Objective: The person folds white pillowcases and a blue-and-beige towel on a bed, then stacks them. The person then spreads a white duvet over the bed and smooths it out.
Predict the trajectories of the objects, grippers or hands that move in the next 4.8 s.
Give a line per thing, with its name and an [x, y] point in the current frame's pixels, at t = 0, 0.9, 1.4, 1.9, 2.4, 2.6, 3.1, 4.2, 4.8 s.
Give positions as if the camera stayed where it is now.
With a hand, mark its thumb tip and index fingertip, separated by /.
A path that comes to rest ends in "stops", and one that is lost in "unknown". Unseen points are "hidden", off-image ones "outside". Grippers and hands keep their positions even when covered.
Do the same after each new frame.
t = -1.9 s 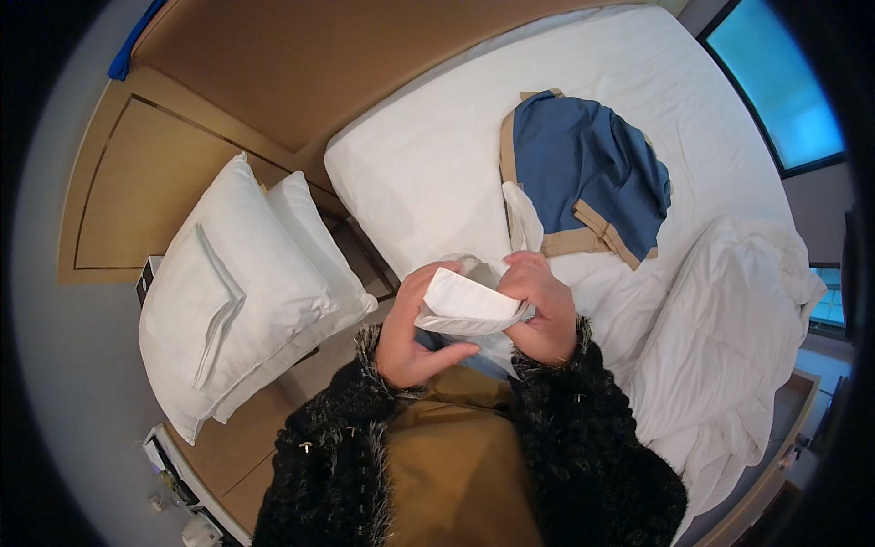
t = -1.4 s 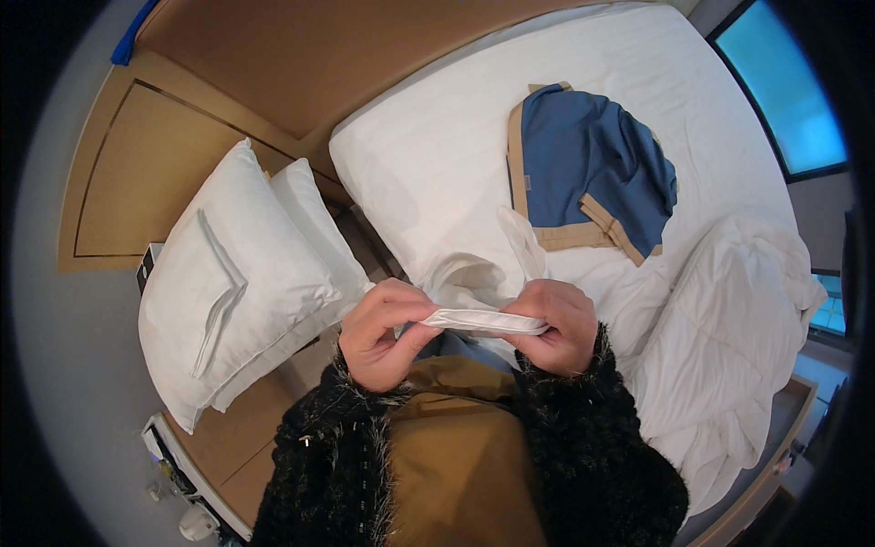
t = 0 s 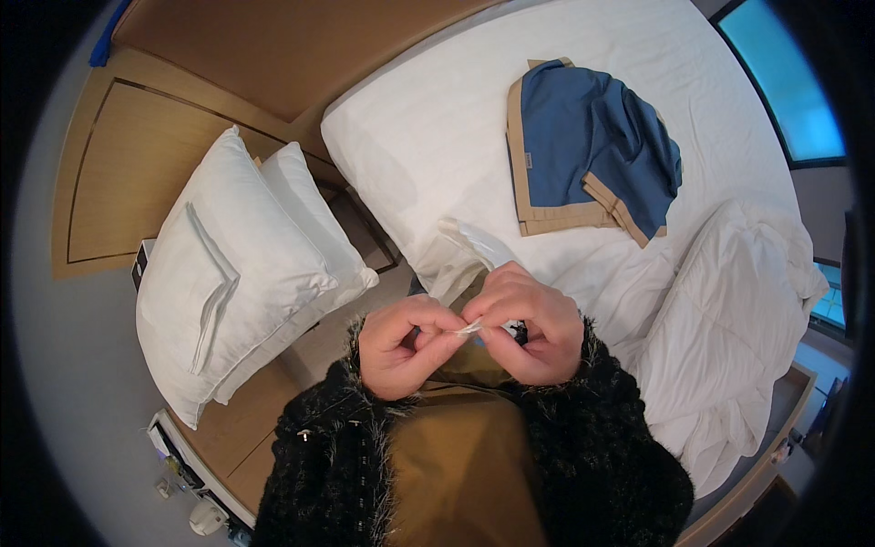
white pillowcase: [462, 263] [588, 276] [554, 274] [506, 222] [487, 136] [489, 170] [502, 205] [499, 213] [475, 262]
left hand: [460, 338]/[456, 325] [426, 286]/[424, 269] [351, 250]/[351, 242] [321, 206]/[318, 202] [258, 229]/[255, 221] [376, 271]/[382, 260] [403, 289]/[402, 285] [366, 222]/[364, 211] [465, 310]/[472, 310]
right hand: [480, 330]/[478, 318] [761, 308]/[755, 294] [770, 286]/[767, 274] [699, 185]/[697, 179] [752, 216]/[751, 201] [664, 251]/[659, 242] [628, 280]/[626, 277] [640, 310]/[632, 309] [523, 313]/[502, 315]

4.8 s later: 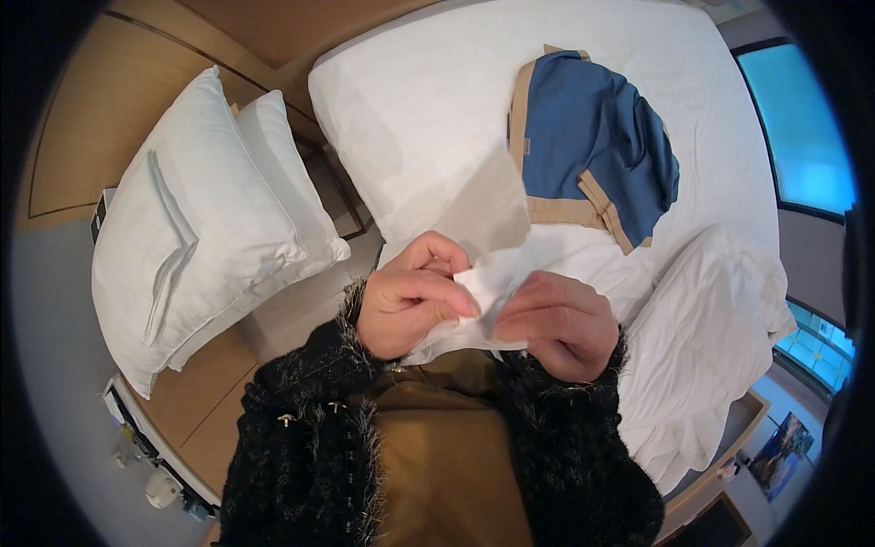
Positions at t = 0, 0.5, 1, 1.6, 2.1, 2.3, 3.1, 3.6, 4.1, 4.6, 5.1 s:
white pillowcase: [481, 260] [469, 281] [472, 269] [467, 270] [465, 271] [464, 272] [500, 268] [541, 281] [516, 270] [473, 244] [417, 87]
left hand: [460, 312]/[470, 315] [469, 365]/[471, 319] [465, 362]/[469, 344] [464, 373]/[467, 358] [470, 396]/[473, 363] [464, 397]/[468, 368] [442, 297]/[448, 263] [436, 275]/[432, 248] [404, 245]/[405, 232] [358, 317]/[335, 285] [276, 63]/[272, 50]
right hand: [527, 325]/[508, 328] [501, 357]/[514, 340] [495, 365]/[502, 346] [497, 373]/[504, 356] [491, 379]/[510, 350] [487, 384]/[503, 348] [611, 338]/[605, 315] [665, 354]/[647, 322] [658, 312]/[653, 295] [662, 250]/[665, 241] [612, 71]/[610, 57]

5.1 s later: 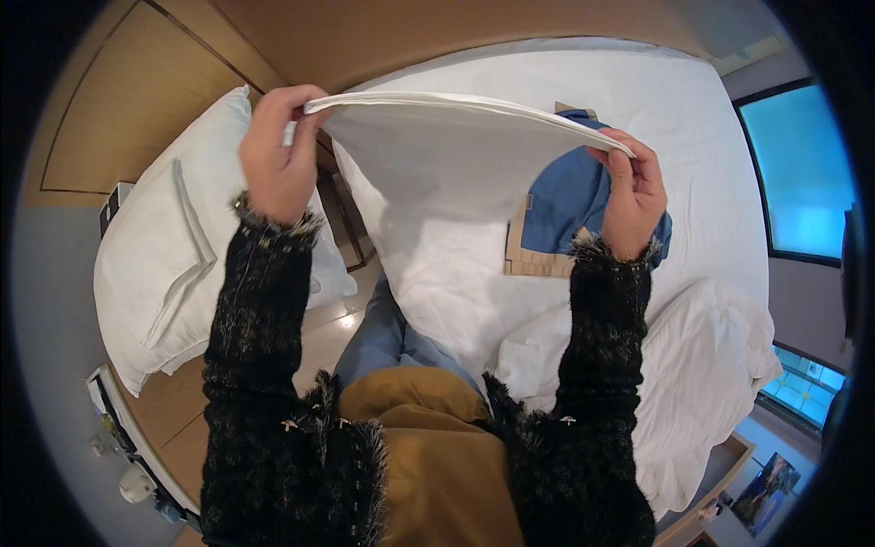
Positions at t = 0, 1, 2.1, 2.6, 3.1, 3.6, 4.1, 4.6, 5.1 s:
white pillowcase: [444, 157] [449, 255] [449, 222] [448, 224] [455, 240] [268, 197] [147, 256] [168, 245] [168, 245]
left hand: [318, 111]/[317, 98] [400, 339]/[405, 332] [395, 187]/[388, 183] [409, 231]/[391, 234] [428, 244]/[410, 224] [195, 273]/[176, 239] [136, 303]/[114, 304] [178, 297]/[151, 286] [404, 320]/[410, 300]
right hand: [614, 151]/[614, 137] [522, 320]/[522, 318] [505, 179]/[509, 178] [494, 222]/[517, 217] [503, 268]/[499, 259] [408, 179]/[398, 141] [197, 221]/[199, 183] [256, 255]/[234, 235] [439, 271]/[447, 241]

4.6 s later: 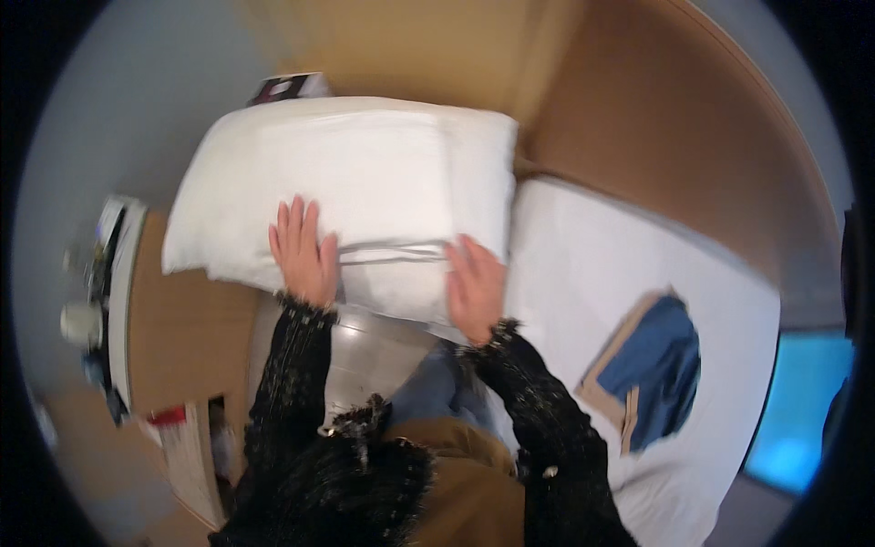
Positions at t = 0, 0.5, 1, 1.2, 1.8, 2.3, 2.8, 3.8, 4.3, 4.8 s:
blue towel with beige border: [648, 372] [648, 372] [648, 372] [652, 370] [638, 383] [610, 352] [600, 351] [601, 358] [607, 353] [603, 350]
left hand: [331, 240]/[312, 206] [497, 390]/[513, 378] [528, 389]/[539, 378] [544, 378]/[549, 362] [547, 364]/[549, 348] [526, 269]/[523, 253] [520, 368]/[545, 339] [500, 363]/[520, 342] [508, 329]/[506, 296] [491, 304]/[478, 295]
right hand: [456, 274]/[454, 245] [528, 365]/[549, 346] [575, 394]/[589, 387] [586, 391]/[591, 389] [532, 397]/[543, 385] [566, 436]/[579, 443] [568, 426]/[568, 423] [638, 468]/[633, 457] [574, 433]/[591, 428] [531, 387]/[550, 370]

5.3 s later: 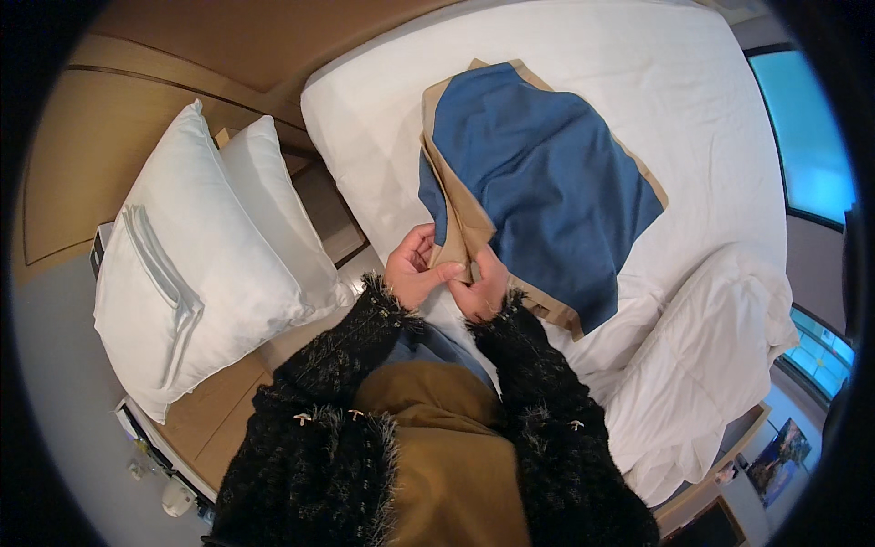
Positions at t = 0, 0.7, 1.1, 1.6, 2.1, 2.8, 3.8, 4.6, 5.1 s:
blue towel with beige border: [540, 191] [546, 201] [546, 200] [544, 202] [542, 203] [544, 202] [575, 319] [500, 373] [515, 347]
left hand: [456, 266]/[449, 230] [474, 295]/[485, 270] [471, 287]/[473, 258] [453, 268]/[466, 270] [464, 288]/[473, 276] [471, 299]/[478, 296] [488, 325]/[507, 311] [359, 308]/[356, 296] [374, 320]/[371, 313]
right hand: [447, 264]/[458, 231] [516, 274]/[503, 256] [516, 282]/[510, 265] [478, 317]/[491, 270] [486, 318]/[489, 277] [487, 310]/[495, 275] [633, 494]/[639, 476] outside/[678, 518] [682, 470]/[692, 442]

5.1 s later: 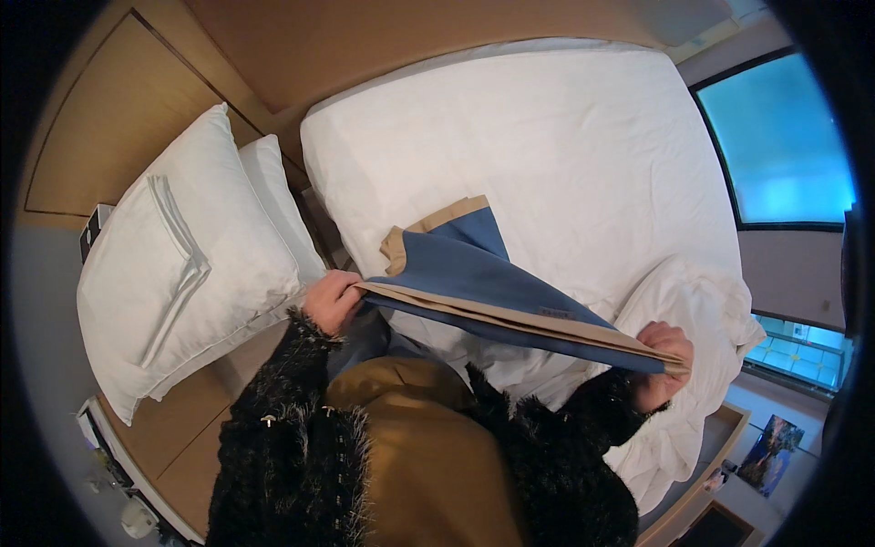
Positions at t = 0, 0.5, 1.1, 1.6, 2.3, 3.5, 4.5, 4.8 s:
blue towel with beige border: [485, 287] [485, 294] [490, 296] [494, 309] [505, 308] [570, 340] [551, 119] [601, 14]
left hand: [360, 299]/[360, 289] [389, 306]/[390, 289] [385, 307]/[393, 294] [390, 317]/[402, 309] [414, 288]/[429, 281] [259, 265]/[272, 235] outside outside
right hand: [657, 371]/[657, 349] [636, 370]/[638, 350] [626, 378]/[626, 366] [610, 414]/[599, 394] [623, 422]/[590, 402] [752, 374]/[752, 356] [745, 160]/[744, 152] [775, 209]/[780, 196]

